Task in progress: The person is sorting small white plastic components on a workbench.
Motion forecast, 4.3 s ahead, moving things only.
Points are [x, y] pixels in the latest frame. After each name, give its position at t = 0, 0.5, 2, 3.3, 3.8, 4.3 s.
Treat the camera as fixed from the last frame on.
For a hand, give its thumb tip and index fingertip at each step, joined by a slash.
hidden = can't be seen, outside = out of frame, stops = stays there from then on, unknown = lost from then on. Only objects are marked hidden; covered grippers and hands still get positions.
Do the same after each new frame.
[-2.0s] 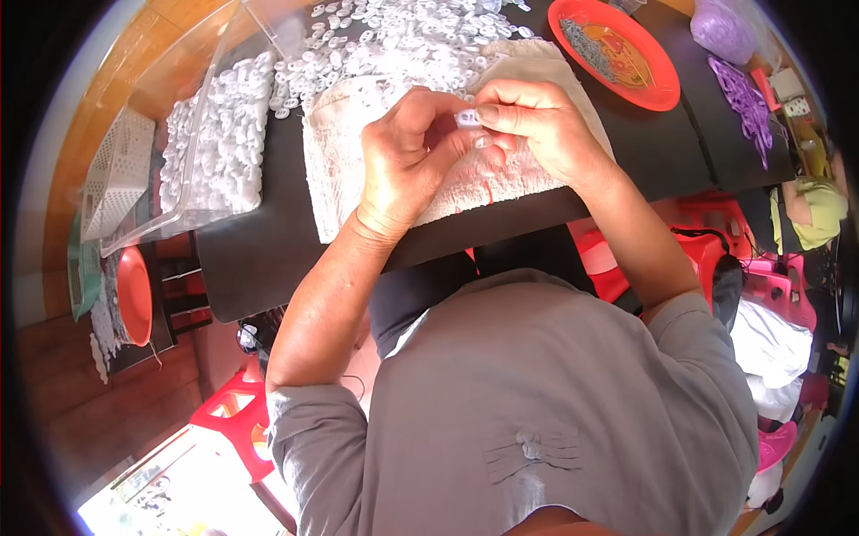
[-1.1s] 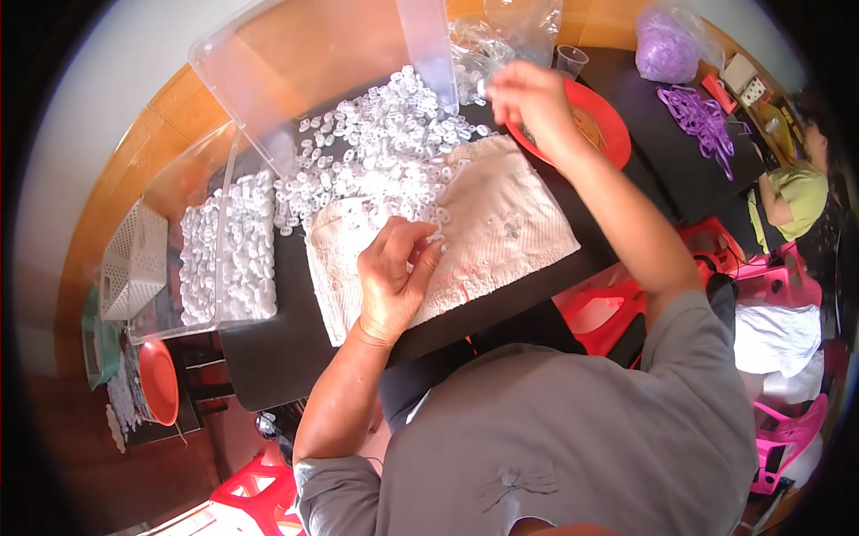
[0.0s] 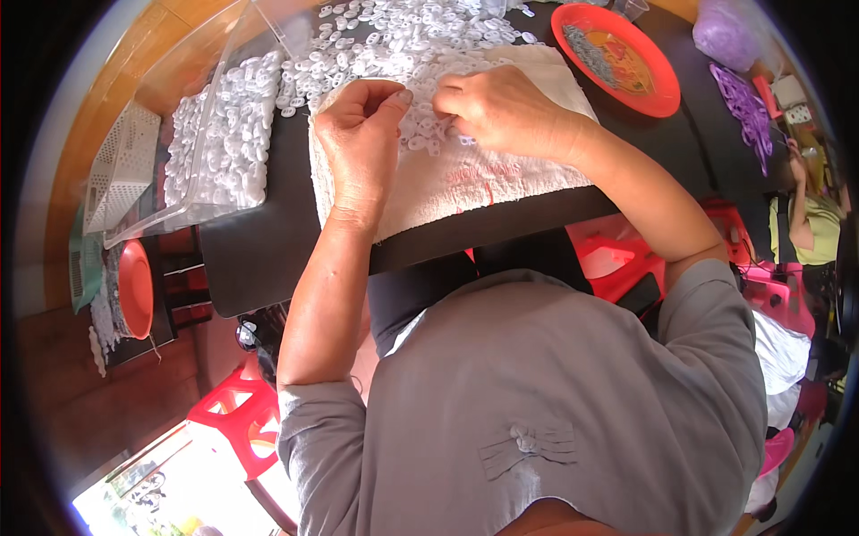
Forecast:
small white plastic component: hidden [453, 103] hidden [424, 120] [435, 101] [423, 90]
left hand: [405, 95]/[402, 91] [437, 99]/[447, 101] [457, 161]/[466, 155] [416, 103]/[425, 101] [420, 98]/[424, 87] [416, 93]/[421, 92]
right hand: [462, 122]/[449, 113] [467, 102]/[460, 100] [564, 123]/[556, 119] [440, 103]/[435, 87] [444, 87]/[447, 82] [439, 92]/[440, 85]

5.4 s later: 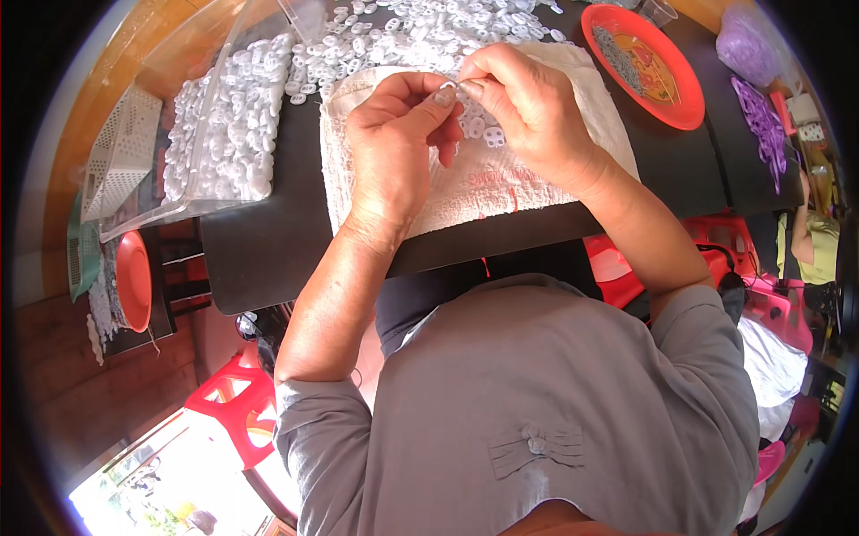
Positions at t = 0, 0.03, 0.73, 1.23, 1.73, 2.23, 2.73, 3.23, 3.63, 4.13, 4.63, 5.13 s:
small white plastic component: [448, 87] [449, 88] [431, 79] [374, 65] [393, 66] [407, 73] [423, 75] [433, 80] [436, 83] [435, 86] [411, 76] hidden
left hand: [445, 91]/[448, 90] [445, 92]/[448, 90] [428, 85]/[428, 87] [369, 71]/[373, 67] [390, 69]/[390, 71] [401, 75]/[402, 75] [417, 82]/[420, 79] [431, 86]/[432, 86] [430, 88]/[435, 90] [434, 92]/[437, 91] [405, 83]/[408, 78] [432, 85]/[437, 83]
right hand: [476, 85]/[474, 78] [477, 86]/[474, 78] [460, 87]/[455, 84] [496, 104]/[494, 98] [487, 125]/[483, 114] [479, 140]/[468, 133] [473, 85]/[466, 73] [471, 78]/[471, 78] [461, 81]/[464, 77] [462, 88]/[452, 84] [487, 115]/[485, 108] [471, 91]/[480, 94]

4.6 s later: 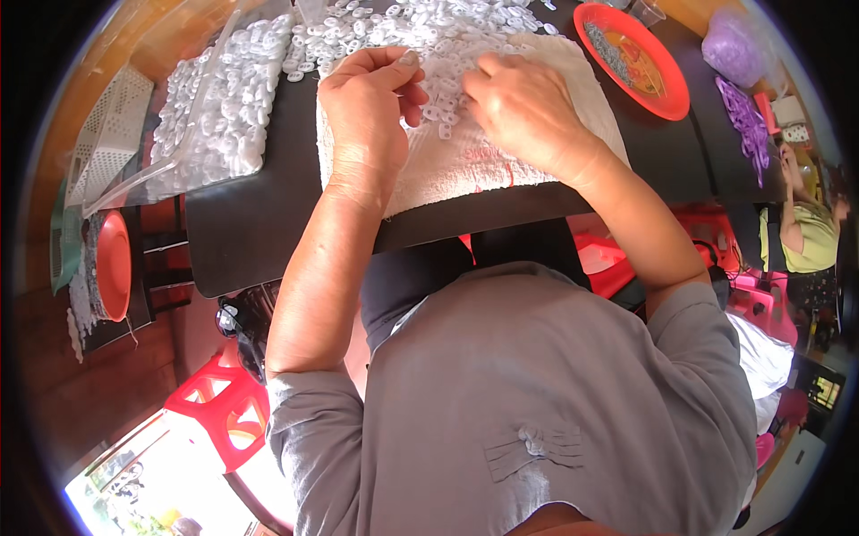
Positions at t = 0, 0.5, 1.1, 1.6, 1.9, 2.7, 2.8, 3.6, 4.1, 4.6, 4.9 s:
left hand: [406, 61]/[409, 57] [433, 62]/[437, 63] [440, 66]/[445, 69] [448, 67]/[451, 71] [447, 71]/[450, 79] [426, 56]/[440, 64] [431, 58]/[441, 64] [447, 68]/[445, 77] [444, 66]/[444, 73] [432, 55]/[445, 70] [441, 69]/[448, 74]
right hand: [482, 98]/[481, 91] [471, 70]/[479, 74] [460, 61]/[464, 71] [474, 59]/[469, 71] [460, 69]/[460, 79] [467, 66]/[465, 77] [469, 67]/[466, 78] [464, 65]/[461, 76] [464, 64]/[467, 76] [462, 67]/[467, 78] [471, 62]/[470, 73]

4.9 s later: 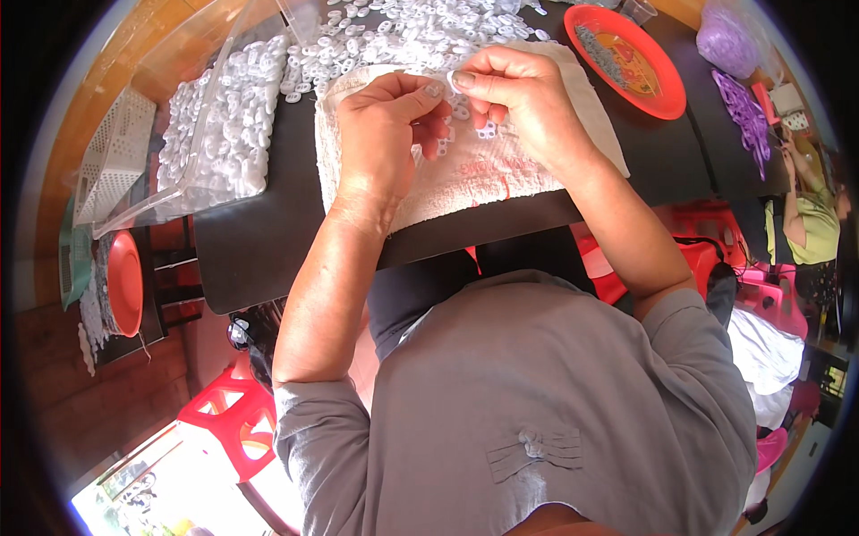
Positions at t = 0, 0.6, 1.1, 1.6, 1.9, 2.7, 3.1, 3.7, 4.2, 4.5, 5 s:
small white plastic component: [452, 80] [460, 73] [461, 73] [456, 77] [454, 82] [460, 111] [474, 141] [473, 141] [501, 126] stops
left hand: [432, 86]/[439, 91] [431, 84]/[436, 91] [426, 82]/[429, 87] [426, 83]/[430, 89] [438, 87]/[438, 92] [393, 68]/[402, 78] [396, 71]/[403, 76] [393, 64]/[406, 69] [468, 109]/[474, 94] [499, 143]/[509, 111] [502, 144]/[497, 115]
right hand: [460, 78]/[460, 88] [467, 72]/[471, 87] [472, 71]/[466, 83] [466, 76]/[462, 86] [464, 81]/[459, 90] [469, 112]/[478, 114] [487, 144]/[493, 135] [498, 139]/[483, 132] [506, 129]/[513, 136] [515, 122]/[523, 133] [512, 118]/[514, 134]

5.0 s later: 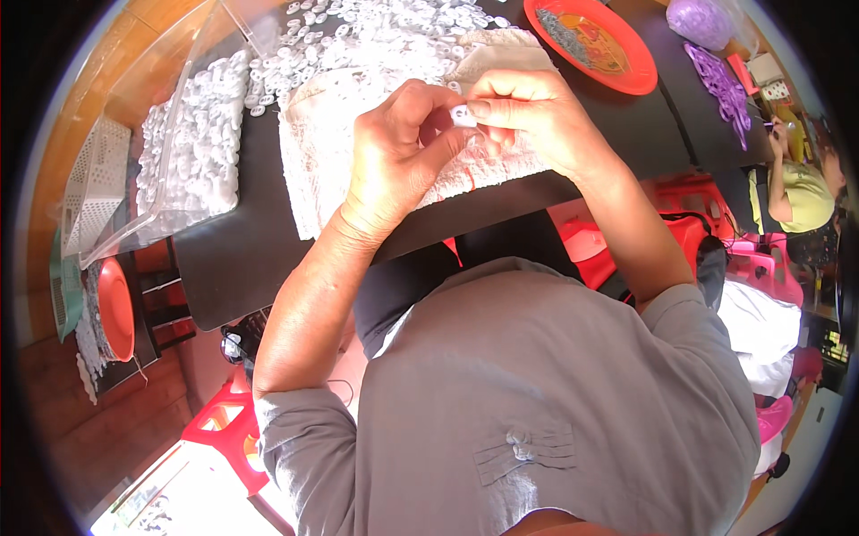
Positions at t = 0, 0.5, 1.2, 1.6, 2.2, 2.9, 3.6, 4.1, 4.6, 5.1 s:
small white plastic component: [463, 117] [450, 127] [120, 149] hidden hidden hidden hidden hidden hidden hidden
left hand: [463, 135]/[455, 107] [465, 141]/[451, 121] [132, 148]/[115, 145] [219, 119]/[215, 109] [440, 118]/[444, 109] [471, 307]/[468, 303] [386, 223]/[381, 201] [386, 217]/[383, 198] [481, 267]/[476, 269] [459, 101]/[458, 113]
right hand: [470, 108]/[474, 123] [460, 119]/[474, 138] [528, 98]/[527, 98] [538, 119]/[533, 117] [524, 118]/[521, 112] [545, 96]/[544, 90] [528, 105]/[518, 104] [509, 104]/[514, 98] [514, 139]/[515, 132] [500, 71]/[498, 76]

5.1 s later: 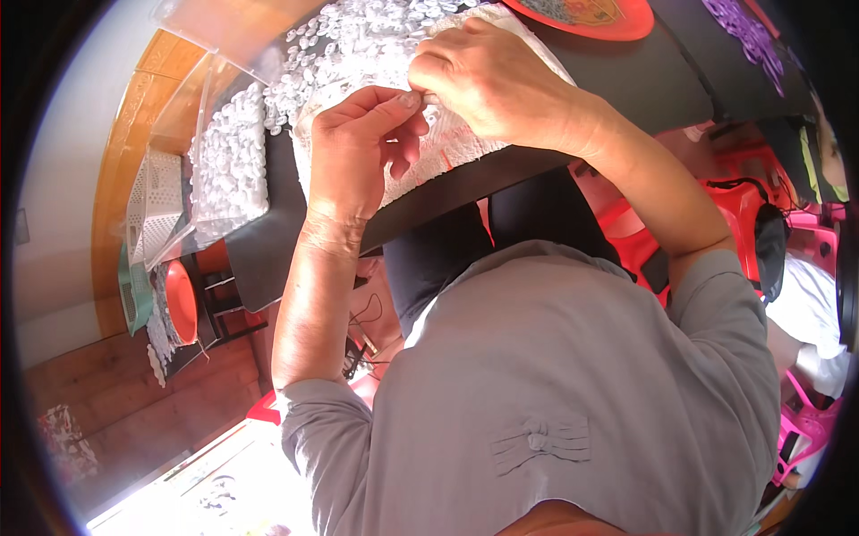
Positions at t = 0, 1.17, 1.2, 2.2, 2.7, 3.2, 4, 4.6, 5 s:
small white plastic component: hidden hidden hidden [387, 72] [388, 77] [378, 71] [379, 79] [380, 81] [352, 79]
left hand: [409, 96]/[417, 105] [430, 130]/[421, 121] [430, 127]/[422, 120] [378, 79]/[381, 78] [381, 83]/[385, 82] [371, 77]/[379, 79] [373, 83]/[379, 83] [373, 80]/[380, 86] [346, 81]/[351, 84]
right hand: [429, 59]/[426, 64] [390, 47]/[392, 48] [390, 47]/[391, 48] [402, 66]/[405, 70] [406, 70]/[408, 72] [395, 72]/[394, 73] [398, 70]/[398, 66] [397, 80]/[394, 78] [432, 89]/[450, 77]

